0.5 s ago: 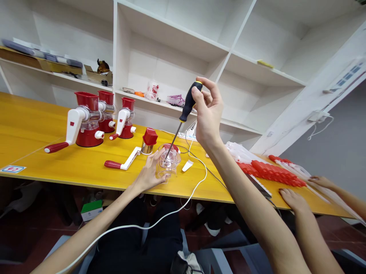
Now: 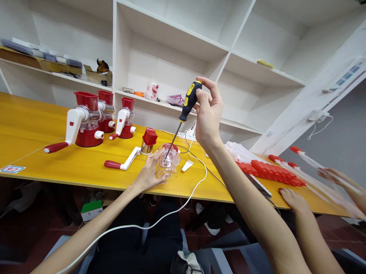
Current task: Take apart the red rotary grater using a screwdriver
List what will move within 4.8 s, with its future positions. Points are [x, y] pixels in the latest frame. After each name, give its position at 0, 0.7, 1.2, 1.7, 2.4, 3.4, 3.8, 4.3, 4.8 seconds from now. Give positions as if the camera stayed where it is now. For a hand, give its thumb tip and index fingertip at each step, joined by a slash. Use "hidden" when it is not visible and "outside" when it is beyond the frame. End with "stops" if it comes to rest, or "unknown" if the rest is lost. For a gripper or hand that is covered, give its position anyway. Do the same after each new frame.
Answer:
right hand: [197, 89]/[197, 82] [200, 85]/[195, 81] [193, 87]/[196, 81] [196, 88]/[196, 79] [193, 90]/[196, 79] [190, 91]/[195, 80] [191, 91]/[197, 80] [188, 91]/[194, 81] [195, 90]/[198, 81]

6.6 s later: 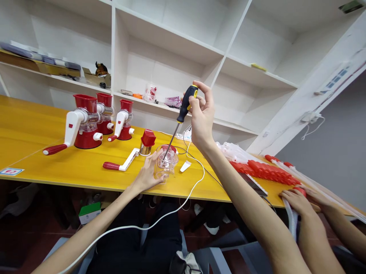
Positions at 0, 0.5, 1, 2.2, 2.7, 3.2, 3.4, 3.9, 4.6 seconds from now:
right hand: [190, 94]/[193, 85] [189, 94]/[193, 85] [189, 94]/[194, 84] [192, 92]/[193, 85] [192, 92]/[193, 84] [190, 92]/[192, 84] [183, 97]/[192, 83] [187, 95]/[193, 85] [184, 96]/[194, 85]

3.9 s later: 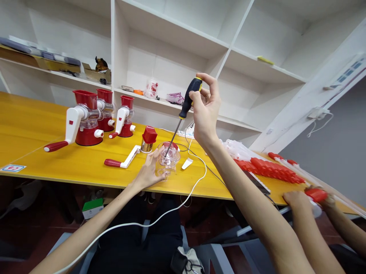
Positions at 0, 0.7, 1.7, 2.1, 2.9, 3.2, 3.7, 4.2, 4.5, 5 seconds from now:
right hand: [190, 89]/[196, 78] [187, 90]/[198, 78] [190, 87]/[198, 79] [198, 83]/[197, 77] [200, 85]/[199, 77] [194, 85]/[196, 77] [201, 81]/[198, 78] [196, 83]/[200, 79] [193, 84]/[199, 78] [198, 84]/[198, 78]

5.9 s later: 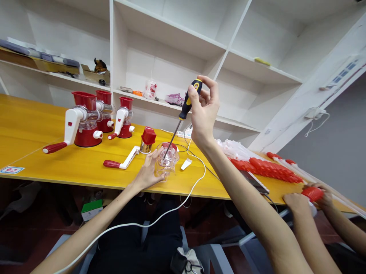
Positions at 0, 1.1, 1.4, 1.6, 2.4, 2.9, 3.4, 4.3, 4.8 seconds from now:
right hand: [192, 86]/[197, 81] [189, 89]/[197, 84] [188, 89]/[194, 83] [189, 88]/[192, 82] [193, 89]/[198, 87] [194, 90]/[200, 88] [194, 88]/[200, 87] [182, 88]/[190, 79] [184, 90]/[192, 78]

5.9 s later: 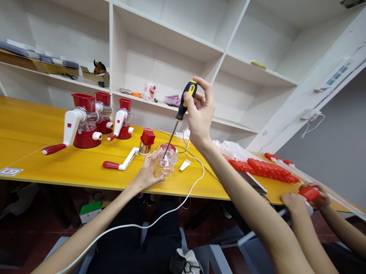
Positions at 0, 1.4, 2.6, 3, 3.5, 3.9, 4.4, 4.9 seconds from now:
black and yellow screwdriver: [180, 116] [210, 115] [190, 120] stops
right hand: [185, 92]/[194, 81] [225, 94]/[238, 86] [196, 99]/[201, 86] [192, 97]/[199, 89] [195, 96]/[203, 92] [194, 91]/[200, 89] [190, 92]/[201, 89] [200, 90]/[201, 88]

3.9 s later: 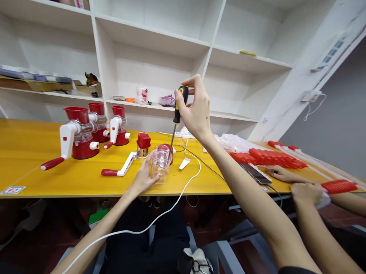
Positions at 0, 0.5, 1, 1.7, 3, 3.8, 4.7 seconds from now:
right hand: [174, 91]/[180, 88] [170, 93]/[181, 88] [178, 90]/[180, 87] [184, 86]/[185, 86] [182, 80]/[174, 83] [180, 81]/[174, 87] [175, 86]/[175, 87]

